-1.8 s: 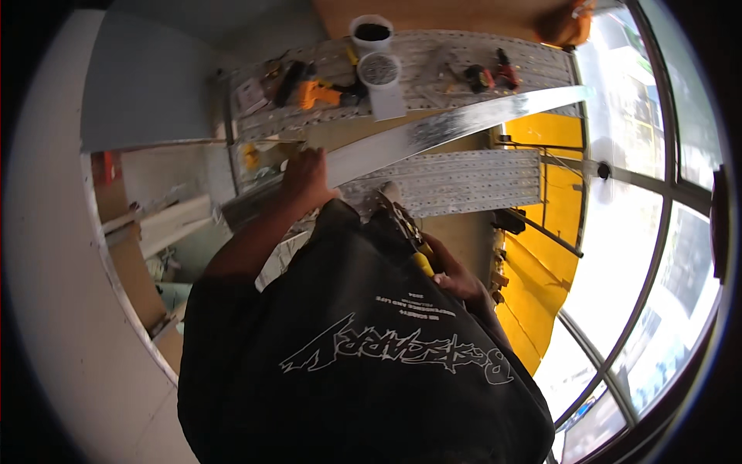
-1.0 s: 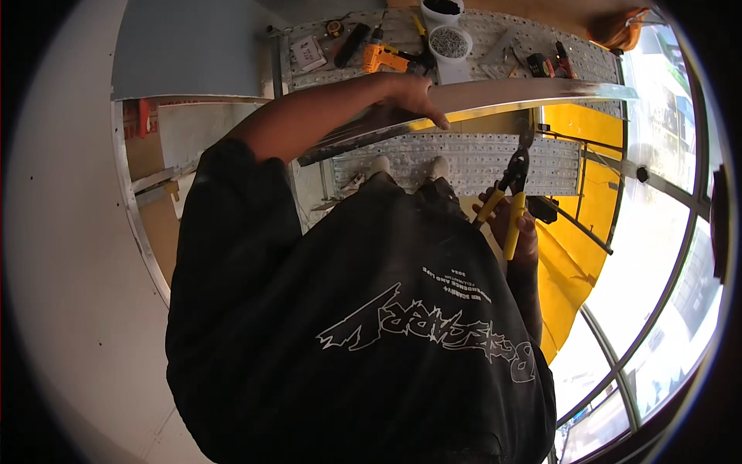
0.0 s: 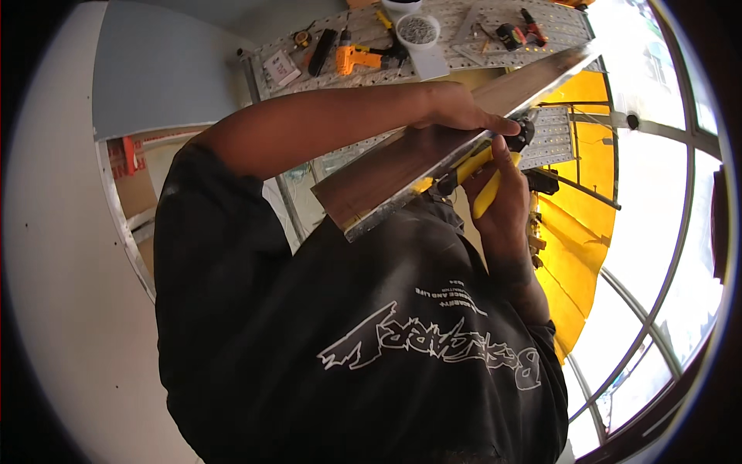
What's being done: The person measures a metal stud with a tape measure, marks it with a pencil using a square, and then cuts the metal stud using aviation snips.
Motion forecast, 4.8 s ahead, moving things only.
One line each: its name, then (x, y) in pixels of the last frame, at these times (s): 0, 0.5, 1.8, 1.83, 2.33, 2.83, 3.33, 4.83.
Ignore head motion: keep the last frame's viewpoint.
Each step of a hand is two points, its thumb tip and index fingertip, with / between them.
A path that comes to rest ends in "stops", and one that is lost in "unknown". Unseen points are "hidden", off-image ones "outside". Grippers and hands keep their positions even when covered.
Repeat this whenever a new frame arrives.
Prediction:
long silver metal stud: (487, 110) (487, 140) (470, 139) (468, 143) (472, 166) (465, 168) (466, 163) (453, 154)
yellow-handled aviation snips: (496, 160) (500, 200) (432, 283) (420, 290) (328, 295) (326, 284) (323, 284) (312, 279)
left hand: (516, 130)/(471, 118) (502, 148)/(485, 130) (415, 182)/(420, 202) (415, 182)/(419, 202) (410, 214)/(419, 222) (401, 210)/(412, 220) (394, 207)/(409, 217) (386, 200)/(400, 217)
right hand: (503, 139)/(487, 146) (482, 181)/(490, 155) (404, 280)/(427, 268) (384, 291)/(410, 279) (297, 300)/(316, 295) (301, 285)/(318, 280) (297, 290)/(311, 282) (288, 288)/(304, 273)

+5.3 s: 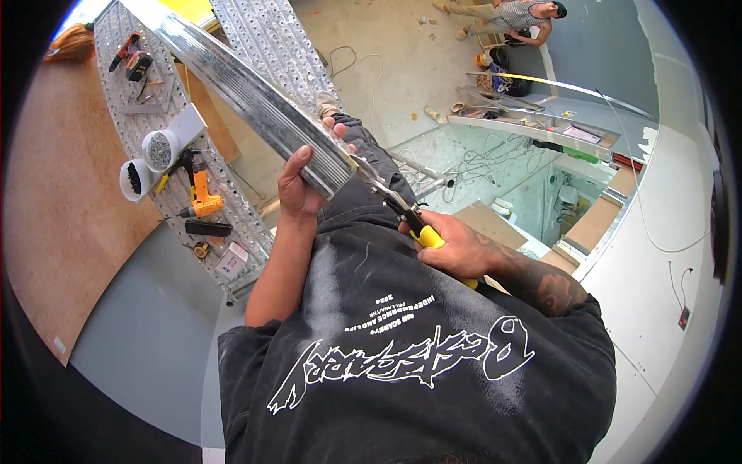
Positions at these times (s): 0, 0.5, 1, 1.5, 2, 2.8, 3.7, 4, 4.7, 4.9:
long silver metal stud: (232, 79) (220, 77) (224, 80) (241, 102) (235, 113) (232, 120) (211, 177) (206, 186) stops
yellow-handled aviation snips: (414, 220) (408, 223) (411, 223) (427, 200) (407, 192) (407, 195) (337, 191) (320, 199) (314, 209) (316, 215)
left hand: (304, 146)/(327, 120) (298, 148)/(320, 120) (299, 150)/(327, 121) (301, 151)/(325, 126) (300, 168)/(308, 142) (289, 172)/(305, 147) (245, 225)/(256, 193) (238, 235)/(247, 205) (239, 239)/(244, 212) (241, 239)/(245, 211)
right hand: (423, 254)/(407, 230) (420, 254)/(403, 232) (423, 252)/(407, 229) (450, 226)/(426, 204) (427, 207)/(427, 213) (434, 215)/(409, 212) (360, 197)/(357, 202) (339, 202)/(338, 206) (329, 209)/(328, 207) (332, 220)/(336, 213)

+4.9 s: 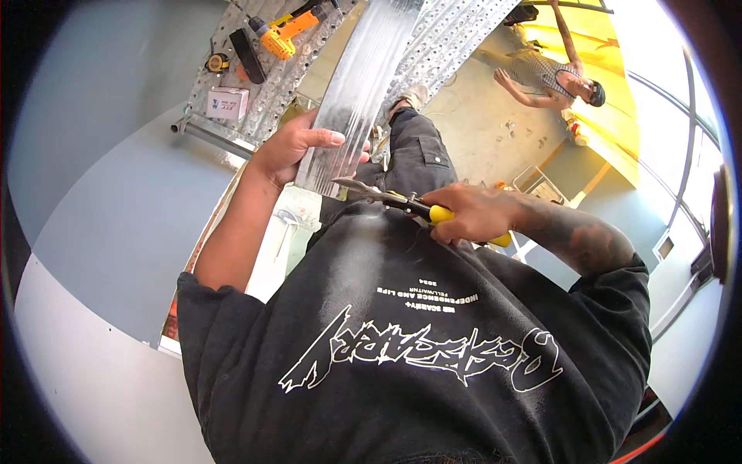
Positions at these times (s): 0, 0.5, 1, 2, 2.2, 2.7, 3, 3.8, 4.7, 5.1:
long silver metal stud: (371, 58) (376, 57) (387, 52) (422, 46) (414, 41) (408, 31) (410, 29) (409, 41) (388, 40) (376, 18)
yellow-handled aviation snips: (420, 209) (411, 210) (407, 211) (442, 212) (443, 211) (450, 210) (444, 212) (431, 220) (436, 242) (483, 249)
left hand: (340, 137)/(358, 118) (341, 135)/(359, 116) (348, 136)/(366, 113) (384, 102)/(416, 106) (383, 98)/(413, 103) (392, 102)/(393, 78) (395, 104)/(393, 79) (401, 120)/(389, 85) (375, 107)/(376, 96) (330, 76)/(374, 78)
right hand: (439, 235)/(428, 223) (430, 237)/(430, 222) (425, 237)/(428, 222) (457, 242)/(454, 221) (455, 240)/(452, 219) (464, 240)/(465, 221) (460, 248)/(452, 223) (443, 250)/(439, 239) (445, 271)/(435, 257) (478, 282)/(466, 256)

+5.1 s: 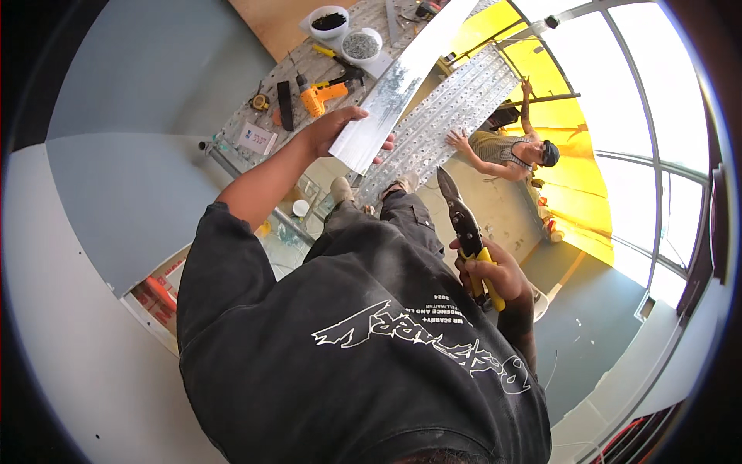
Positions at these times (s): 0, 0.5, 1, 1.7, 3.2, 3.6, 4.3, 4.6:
long silver metal stud: (400, 79) (400, 70) (407, 66) (420, 94) (383, 144) (409, 114) (412, 120) (407, 120)
yellow-handled aviation snips: (467, 235) (492, 240) (497, 138) (416, 59) (368, 143) (353, 172) (353, 164) (365, 156)
left hand: (366, 108)/(389, 123) (355, 111)/(371, 125) (347, 127)/(357, 128) (384, 174)/(369, 178) (336, 208)/(328, 203) (337, 232)/(325, 225) (335, 228)/(322, 221) (334, 225)/(321, 218)
right hand: (467, 263)/(454, 247) (484, 266)/(474, 241) (507, 175)/(490, 164) (437, 85)/(415, 56) (387, 150)/(378, 146) (375, 166)/(370, 164) (375, 169)/(366, 162) (389, 155)/(383, 151)

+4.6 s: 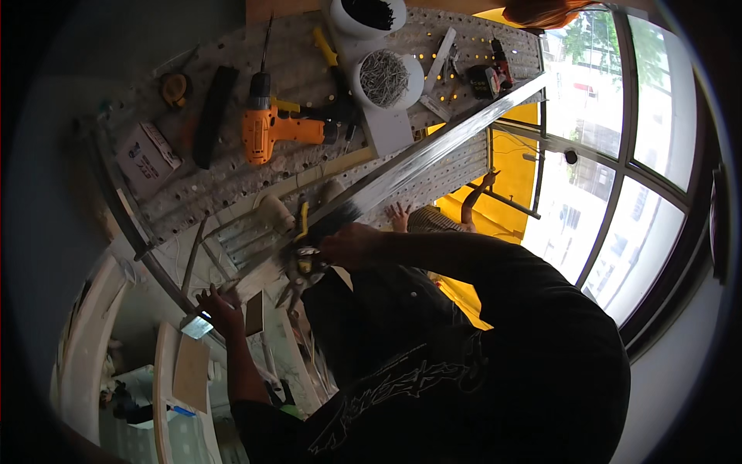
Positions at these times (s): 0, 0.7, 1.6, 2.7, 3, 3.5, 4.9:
long silver metal stud: (369, 191) (387, 179) (340, 185) (340, 185) (340, 185) (340, 185) (369, 180)
yellow-handled aviation snips: (304, 260) (445, 55) (431, 51) stops
yellow and black tape measure: (175, 88) (175, 88) (175, 88) (175, 88) (182, 81) (360, 243) (445, 160)
left hand: (225, 293)/(211, 281) (270, 273)/(254, 246) (344, 221)/(314, 244) (351, 259)/(344, 269) (350, 263)/(339, 269) (341, 245)/(339, 226) (275, 257)/(278, 252)
right hand: (335, 262)/(327, 248) (430, 78)/(435, 73) (448, 93)/(450, 90) (199, 77)/(174, 83) (192, 84)/(169, 69) (369, 262)/(326, 232) (445, 172)/(427, 156)

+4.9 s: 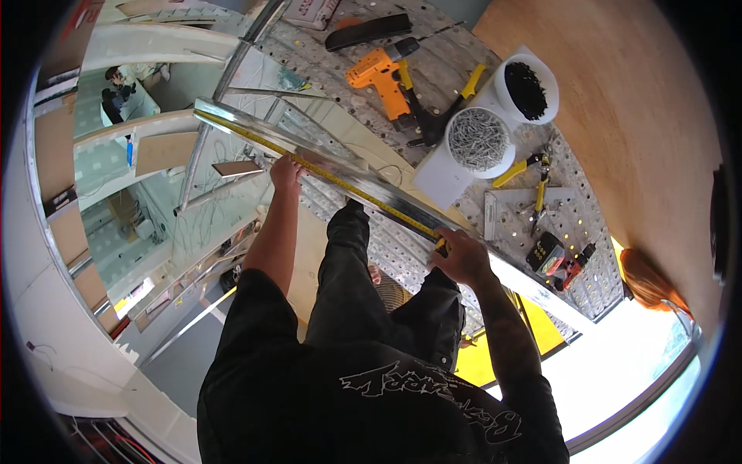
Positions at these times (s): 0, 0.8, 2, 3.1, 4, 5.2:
long silver metal stud: (394, 203) (455, 239) (460, 248) (418, 216) (507, 239) (544, 253)
yellow and black tape measure: (445, 247) (449, 241) (559, 327) (581, 303) (571, 285) (614, 292)
left hand: (285, 149)/(292, 151) (385, 204)/(392, 185) (349, 204)/(363, 182) (312, 190)/(320, 159) (532, 261)/(553, 246) (580, 263)/(583, 248)
right hand: (434, 253)/(440, 228) (442, 241)/(452, 234) (556, 318)/(562, 321) (575, 295)/(582, 302) (580, 278)/(582, 278) (611, 285)/(621, 282)

